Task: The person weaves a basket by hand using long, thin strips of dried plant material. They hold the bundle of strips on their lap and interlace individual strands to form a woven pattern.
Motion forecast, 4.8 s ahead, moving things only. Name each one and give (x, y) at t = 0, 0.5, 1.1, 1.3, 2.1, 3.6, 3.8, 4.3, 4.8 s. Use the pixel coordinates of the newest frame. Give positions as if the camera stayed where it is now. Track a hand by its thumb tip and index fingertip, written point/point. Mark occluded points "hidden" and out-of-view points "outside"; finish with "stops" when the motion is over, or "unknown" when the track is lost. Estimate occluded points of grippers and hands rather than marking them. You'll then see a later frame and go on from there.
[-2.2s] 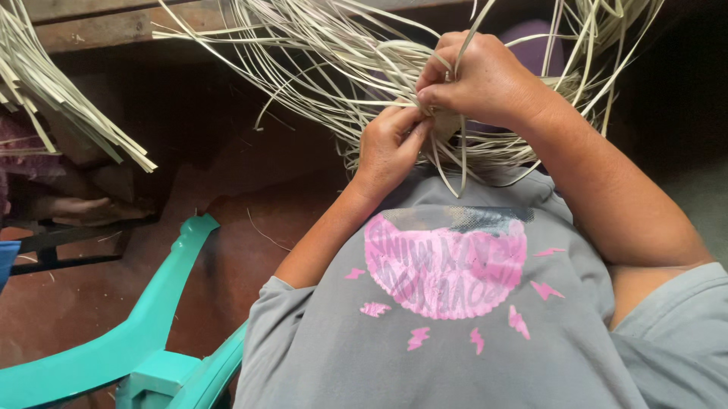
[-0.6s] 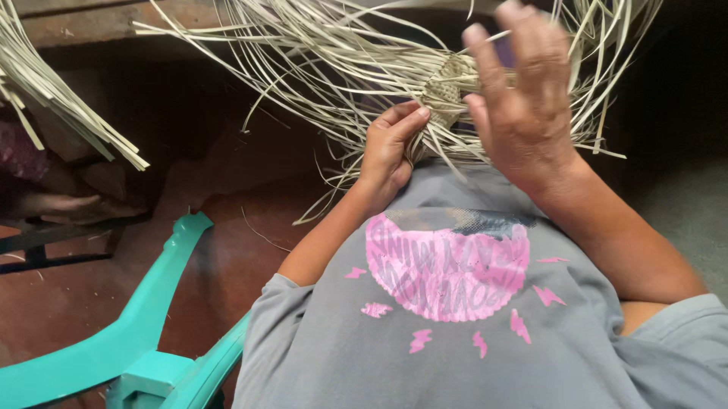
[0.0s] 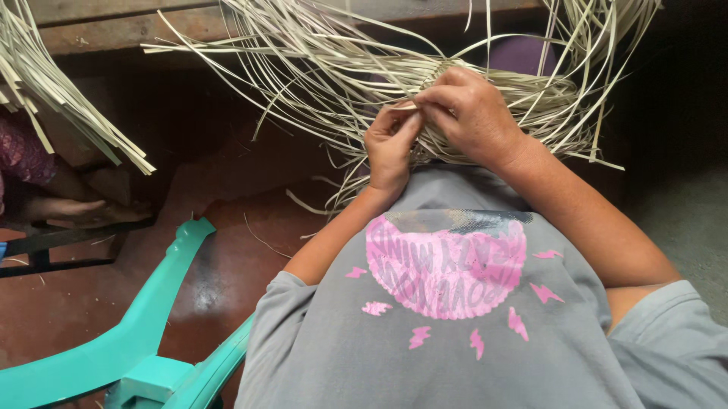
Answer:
partly woven straw basket with loose strips: (441, 102) (440, 101) (441, 96) (428, 105) (435, 105) (428, 100) (425, 101) stops
left hand: (420, 114)/(418, 106) (416, 104)/(416, 86) (373, 112)/(363, 93) (391, 165)/(377, 177) (178, 46)/(203, 55) (395, 106)/(385, 117) (407, 113)/(400, 119) (386, 106)/(382, 111) (398, 124)/(399, 113)
right hand: (423, 105)/(418, 101) (441, 99)/(428, 94) (401, 144)/(390, 145) (426, 98)/(415, 99) (416, 102)/(416, 105) (426, 123)/(410, 123) (418, 140)/(408, 139) (415, 145)/(409, 149) (423, 138)/(416, 140)

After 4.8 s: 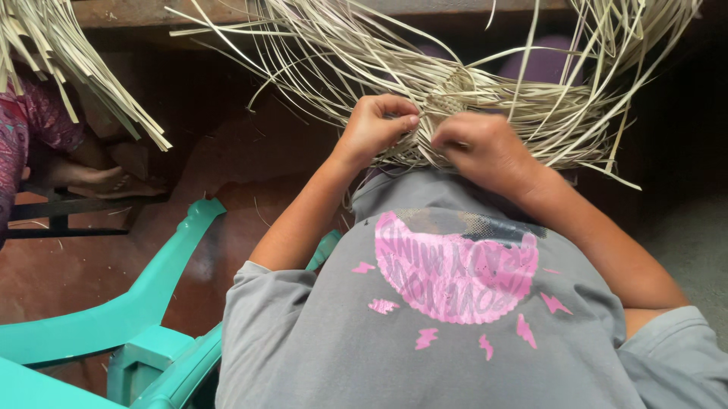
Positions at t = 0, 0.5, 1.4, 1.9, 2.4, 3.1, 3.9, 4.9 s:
partly woven straw basket with loose strips: (446, 105) (452, 113) (463, 105) (464, 106) (465, 106) (463, 107) (464, 106) (475, 104)
left hand: (419, 123)/(421, 112) (441, 131)/(448, 121) (448, 121)/(449, 115) (445, 126)/(445, 125) (446, 112)/(447, 111) (449, 111)/(449, 110) (446, 110)/(446, 107) (455, 105)/(454, 109)
right hand: (444, 140)/(437, 141) (444, 113)/(438, 113) (460, 132)/(470, 137) (501, 135)/(515, 124) unknown

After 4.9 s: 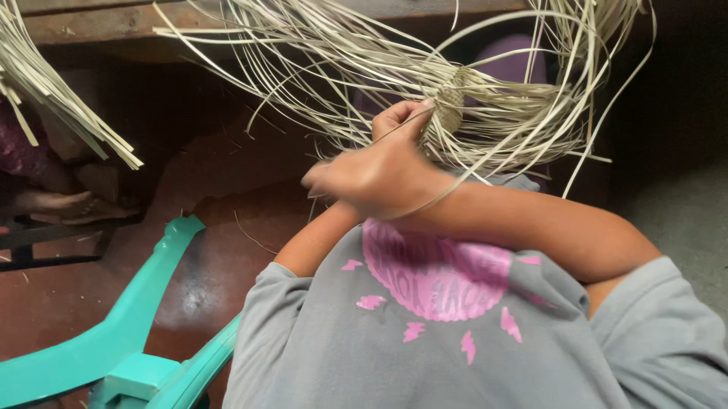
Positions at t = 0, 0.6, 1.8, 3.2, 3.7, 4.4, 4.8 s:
partly woven straw basket with loose strips: (446, 105) (441, 107) (436, 110) (431, 110) (433, 113) (435, 103) (437, 103)
left hand: (428, 107)/(427, 111) (441, 176)/(457, 159) (305, 92)/(314, 65) (413, 107)/(412, 112) (419, 115)/(422, 109) (421, 110)/(417, 114) (423, 108)/(421, 101)
right hand: (335, 167)/(324, 156) (427, 112)/(420, 108) (449, 92)/(435, 86) (441, 111)/(431, 106) (416, 104)/(415, 99) (438, 146)/(438, 142) (439, 149)/(452, 141)

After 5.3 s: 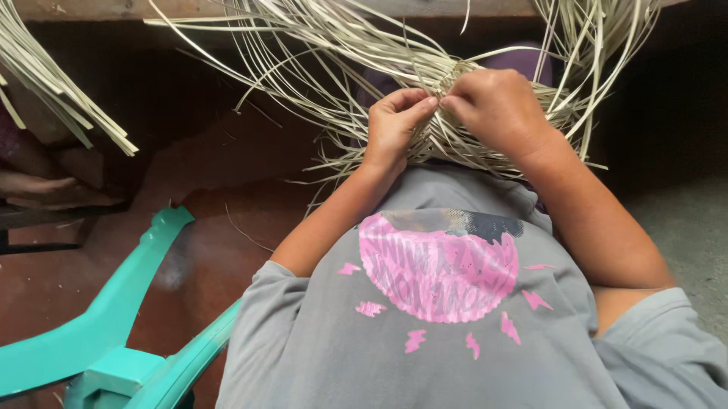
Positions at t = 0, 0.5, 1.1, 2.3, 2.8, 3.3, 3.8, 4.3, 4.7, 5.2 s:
partly woven straw basket with loose strips: (446, 100) (447, 102) (448, 106) (450, 103) (449, 101) (447, 100) (450, 108) (448, 111) (442, 108) (426, 93)
left hand: (437, 100)/(432, 97) (437, 100)/(433, 95) (440, 107)/(441, 102) (444, 103)/(434, 91) (440, 111)/(434, 88) (440, 111)/(434, 87) (441, 112)/(428, 80) (440, 113)/(436, 86) (434, 111)/(430, 87) (406, 97)/(395, 72)
right hand: (448, 101)/(455, 103) (452, 110)/(457, 108) (435, 92)/(436, 89) (456, 69)/(470, 64) unknown

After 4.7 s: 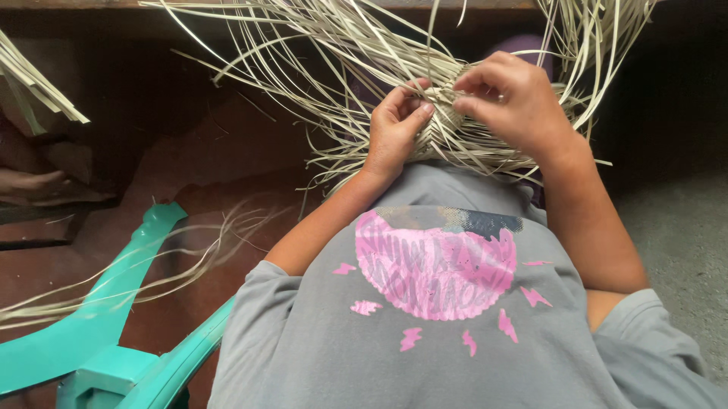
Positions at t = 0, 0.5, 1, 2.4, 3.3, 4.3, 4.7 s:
partly woven straw basket with loose strips: (441, 105) (425, 89) (412, 91) (413, 93) (417, 99) (423, 101) (425, 101)
left hand: (433, 107)/(429, 83) (404, 93)/(393, 66) (385, 90)/(375, 67) (389, 97)/(383, 77) (396, 98)/(391, 78) (405, 101)/(400, 80) (406, 105)/(403, 81)
right hand: (454, 105)/(455, 92) (467, 166)/(447, 148) (463, 148)/(443, 105) (465, 147)/(435, 103) (465, 132)/(432, 97) (465, 130)/(423, 98) (468, 132)/(423, 100)

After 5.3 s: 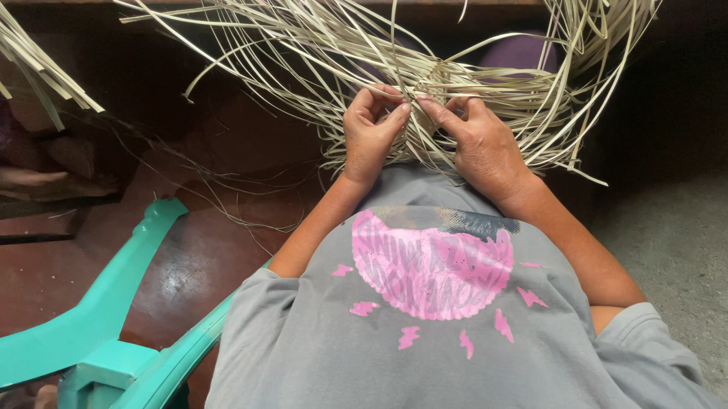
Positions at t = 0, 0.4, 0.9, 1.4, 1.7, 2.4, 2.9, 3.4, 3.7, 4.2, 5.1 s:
partly woven straw basket with loose strips: (423, 102) (424, 101) (430, 98) (430, 96) (433, 97) (434, 101) (434, 107) (432, 113) stops
left hand: (409, 106)/(398, 93) (402, 102)/(397, 92) (421, 113)/(405, 92) (421, 116)/(404, 99) (401, 103)/(408, 110) (401, 107)/(416, 118) (406, 112)/(419, 119) (413, 124)/(415, 131) (418, 113)/(427, 118) (418, 119)/(421, 111) (411, 119)/(418, 122)
right hand: (464, 128)/(422, 102) (464, 129)/(422, 105) (478, 135)/(449, 127) (506, 179)/(504, 189) (495, 155)/(475, 141) (474, 127)/(483, 147) (439, 79)/(444, 88) (411, 143)/(403, 150) (412, 89)/(423, 100) (425, 98)/(430, 100) (420, 132)/(428, 123)

